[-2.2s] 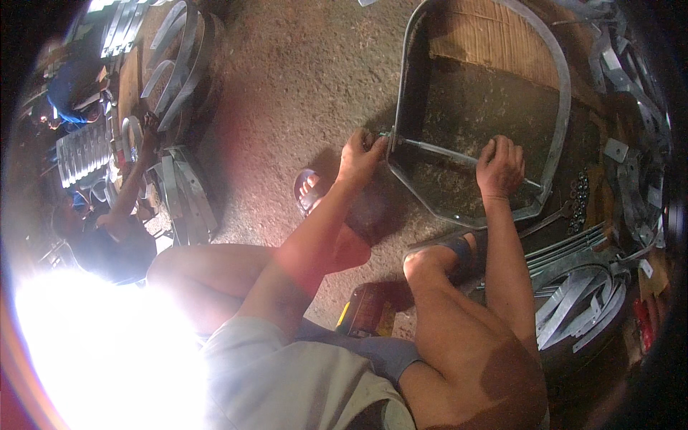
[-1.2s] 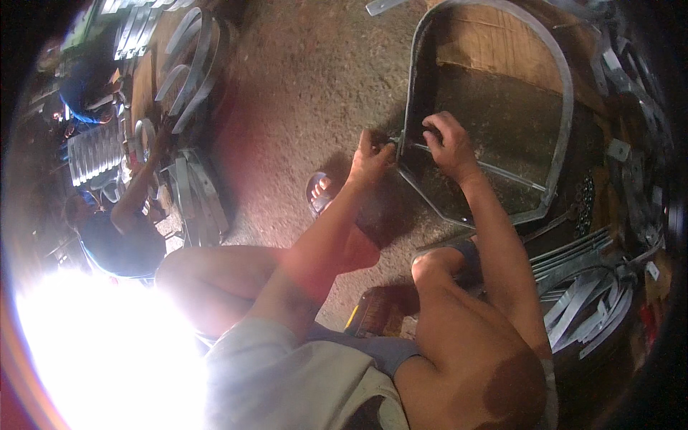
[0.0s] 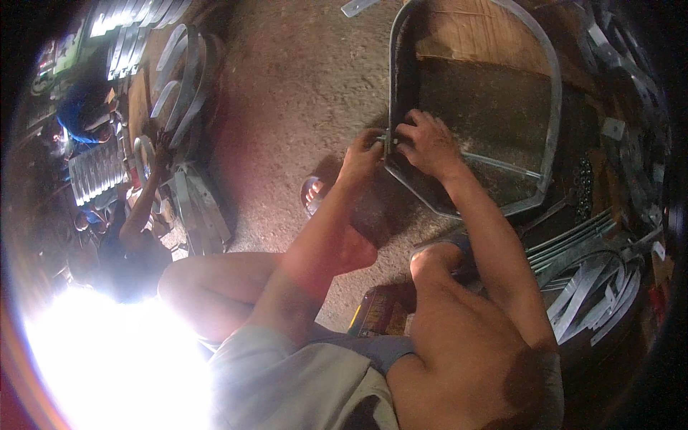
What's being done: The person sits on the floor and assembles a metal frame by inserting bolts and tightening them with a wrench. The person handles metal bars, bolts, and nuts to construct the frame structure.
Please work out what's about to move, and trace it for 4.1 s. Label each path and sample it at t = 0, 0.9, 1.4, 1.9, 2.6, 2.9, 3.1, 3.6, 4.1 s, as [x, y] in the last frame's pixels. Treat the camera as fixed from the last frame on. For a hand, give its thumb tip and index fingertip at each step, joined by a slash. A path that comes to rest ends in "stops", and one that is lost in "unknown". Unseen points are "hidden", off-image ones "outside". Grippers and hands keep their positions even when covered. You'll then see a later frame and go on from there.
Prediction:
D-shaped metal frame with cross rod: [473, 107] [489, 116] [496, 116] [488, 106] [484, 115] stops
silver open-end wrench: [548, 214] [548, 214] [554, 209] [549, 206] [549, 207] [545, 205] [543, 204] [607, 246] hidden
left hand: [384, 141]/[383, 133] [369, 142]/[367, 128] [390, 148]/[372, 128] [393, 146]/[373, 132] [368, 150]/[338, 132] [360, 151]/[326, 134] [372, 163]/[352, 138] [220, 83]/[217, 76] [205, 99]/[214, 84]
right hand: [402, 148]/[400, 131] [388, 146]/[389, 132] [554, 199]/[556, 203] [542, 205]/[545, 213] [541, 207]/[550, 211] [539, 204]/[549, 207] [536, 205]/[545, 201] [575, 216]/[581, 214] [626, 269]/[634, 264]

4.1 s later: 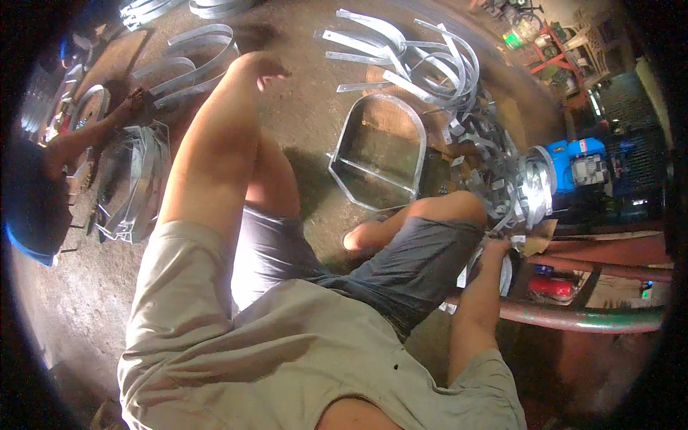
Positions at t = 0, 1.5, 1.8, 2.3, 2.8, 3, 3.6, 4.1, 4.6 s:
D-shaped metal frame with cross rod: [378, 153] [364, 156] [376, 151] [395, 116] [408, 114] [422, 105] [371, 141] [360, 155] [367, 159]
left hand: [276, 77]/[274, 76] [377, 220]/[376, 212] [384, 203]/[381, 202] [428, 121]/[415, 111] [453, 80]/[446, 74] [463, 76]/[457, 72] [333, 143]/[330, 146] [322, 187]/[310, 187] [330, 212]/[328, 196]
right hand: [485, 232]/[489, 228] [543, 149]/[531, 148] [545, 155]/[535, 154] [541, 149]/[532, 149] [542, 143]/[534, 143] [540, 140]/[532, 139] [540, 148]/[531, 150] [539, 157]/[532, 158] [535, 156]/[529, 156]

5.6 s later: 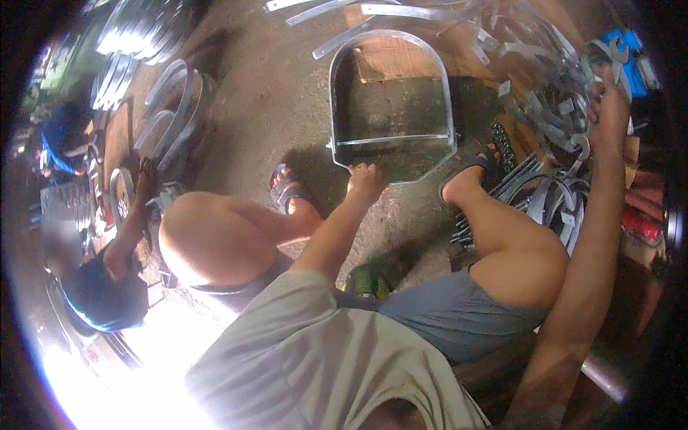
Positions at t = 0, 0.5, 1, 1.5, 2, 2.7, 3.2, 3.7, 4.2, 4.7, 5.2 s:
D-shaped metal frame with cross rod: [391, 107] [392, 121] [388, 121] [388, 121] [390, 123] [391, 123] [397, 120] [397, 121] [393, 120] stops
silver open-end wrench: [616, 73] [607, 98] [599, 129] [613, 130] [508, 149] [461, 163] [460, 160] [460, 160] [458, 156] [471, 164] [543, 162]
left hand: [387, 189]/[377, 175] [379, 203]/[374, 183] [376, 210]/[366, 199] [342, 175]/[341, 176] [320, 159]/[329, 169] [313, 165]/[318, 169] [431, 157]/[431, 145] [440, 157]/[437, 149] [440, 157]/[438, 149] [438, 171]/[438, 153] [383, 190]/[371, 175]
right hand: [605, 65]/[596, 66] [597, 81]/[592, 88] [592, 108]/[588, 115] [605, 116]/[602, 117] [495, 145]/[498, 144] [455, 151]/[455, 150] [452, 152]/[452, 154] [452, 151]/[452, 157] [451, 150]/[449, 156] [465, 159]/[465, 167] [537, 158]/[537, 163]

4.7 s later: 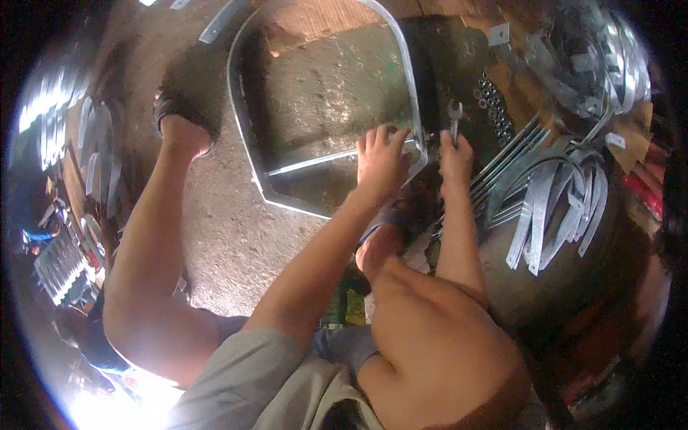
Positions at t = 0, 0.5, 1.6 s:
silver open-end wrench: [453, 138] [556, 147] [328, 173]
left hand: [406, 157]/[402, 132] [331, 196]/[313, 178] [89, 189]/[81, 160]
right hand: [444, 133]/[444, 141] [549, 141]/[547, 147] [354, 158]/[338, 146]

